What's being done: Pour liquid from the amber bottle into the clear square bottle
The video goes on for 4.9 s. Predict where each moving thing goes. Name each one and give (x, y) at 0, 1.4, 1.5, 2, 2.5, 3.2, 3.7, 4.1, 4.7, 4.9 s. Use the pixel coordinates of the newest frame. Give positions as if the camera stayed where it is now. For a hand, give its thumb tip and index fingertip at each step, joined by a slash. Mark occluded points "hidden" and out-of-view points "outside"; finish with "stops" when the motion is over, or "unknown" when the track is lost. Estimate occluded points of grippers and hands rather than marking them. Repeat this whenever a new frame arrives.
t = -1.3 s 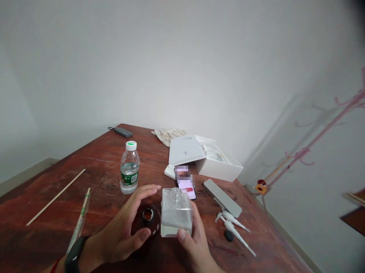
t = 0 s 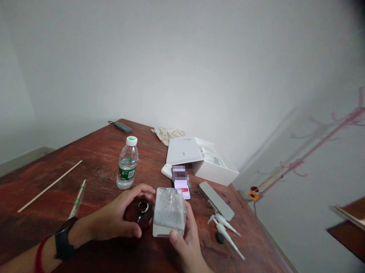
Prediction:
clear square bottle: (169, 210) (170, 205) (172, 204) (178, 198) (175, 204) (175, 207) stops
amber bottle: (140, 215) (138, 204) (138, 204) (136, 207) (135, 214) (135, 219) (135, 220) stops
left hand: (142, 239)/(156, 196) (137, 230)/(148, 192) (136, 230)/(148, 192) (127, 220)/(151, 189) (129, 225)/(154, 198) (129, 242)/(156, 209) (130, 248)/(158, 211) (131, 250)/(157, 215) (131, 251)/(157, 215) (134, 253)/(157, 215)
right hand: (174, 236)/(173, 200) (176, 223)/(176, 194) unknown

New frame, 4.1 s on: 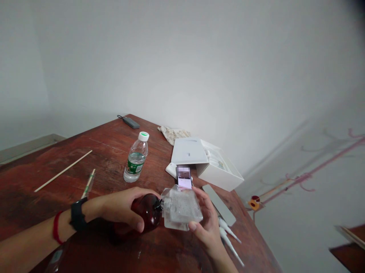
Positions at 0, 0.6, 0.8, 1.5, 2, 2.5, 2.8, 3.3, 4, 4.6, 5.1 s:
left hand: (142, 240)/(163, 211) (142, 241)/(164, 211) (144, 243)/(164, 211) (145, 244)/(165, 212) (145, 245)/(165, 212) (144, 246)/(164, 212) (144, 246)/(165, 212) (145, 247)/(165, 212) (147, 250)/(166, 214) (147, 251)/(166, 213) (148, 253)/(167, 216)

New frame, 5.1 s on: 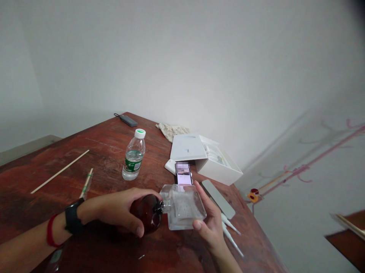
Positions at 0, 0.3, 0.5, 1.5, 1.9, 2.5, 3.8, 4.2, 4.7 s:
left hand: (147, 250)/(166, 212) (146, 249)/(165, 210) (147, 248)/(166, 209) (141, 240)/(162, 199) (143, 237)/(163, 200) (143, 237)/(162, 199) (139, 243)/(161, 199) (141, 242)/(161, 200) (138, 244)/(160, 199)
right hand: (193, 224)/(191, 185) (194, 224)/(192, 184) (194, 224)/(191, 184) (192, 226)/(193, 183) (191, 227)/(195, 181) (191, 225)/(194, 182) (191, 227)/(199, 192) stops

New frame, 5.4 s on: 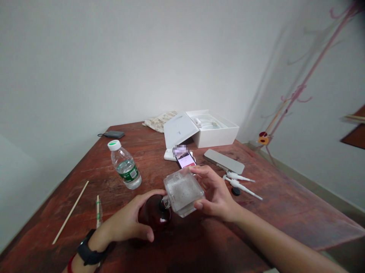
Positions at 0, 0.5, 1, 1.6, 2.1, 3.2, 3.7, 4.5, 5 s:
clear square bottle: (183, 191) (183, 191) (183, 191) (184, 191) (184, 191) (184, 193) (193, 188) (185, 187) (178, 183)
amber bottle: (155, 215) (155, 215) (155, 215) (155, 215) (156, 215) (154, 215) (150, 219) (147, 217) (146, 212)
left hand: (152, 244)/(167, 193) (151, 244)/(167, 193) (151, 244)/(167, 193) (152, 244)/(166, 193) (152, 246)/(166, 193) (154, 249)/(168, 194) (157, 258)/(169, 204) (151, 254)/(166, 201) (148, 251)/(164, 198)
right hand: (193, 208)/(189, 174) (193, 208)/(189, 174) (194, 208)/(189, 174) (194, 209)/(190, 173) (194, 208)/(189, 173) (195, 206)/(189, 173) (200, 200)/(196, 172) (193, 203)/(189, 167) (188, 198)/(183, 163)

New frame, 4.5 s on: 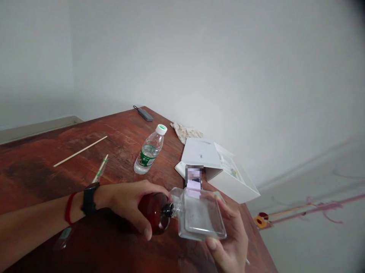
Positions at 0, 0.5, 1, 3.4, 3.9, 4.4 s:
clear square bottle: (201, 215) (198, 206) (199, 206) (204, 212) (220, 215) (218, 217)
amber bottle: (153, 214) (155, 208) (156, 207) hidden hidden (163, 203)
left hand: (148, 259)/(173, 212) (148, 253)/(172, 207) (149, 251)/(169, 205) unknown
right hand: (206, 240)/(215, 200) (205, 231)/(213, 192) (203, 227)/(212, 191) (195, 253)/(231, 201) (201, 254)/(251, 206) (198, 249)/(249, 205)

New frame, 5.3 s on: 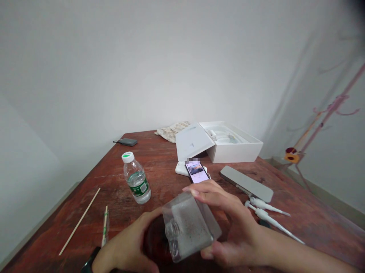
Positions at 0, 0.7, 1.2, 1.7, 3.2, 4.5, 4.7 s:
clear square bottle: (190, 227) (186, 228) (175, 229) (165, 236) (139, 233) (122, 238) (122, 236)
amber bottle: (158, 241) (158, 244) (155, 244) (155, 247) (139, 249) (129, 254) (131, 252)
left hand: outside/(177, 213) outside/(180, 225) outside/(176, 229) outside/(173, 230) outside/(161, 240) stops
right hand: (203, 263)/(197, 197) (205, 263)/(190, 198) (197, 266)/(179, 200) (186, 271)/(169, 204) (154, 261)/(136, 207) (138, 261)/(109, 211) (137, 261)/(109, 211)

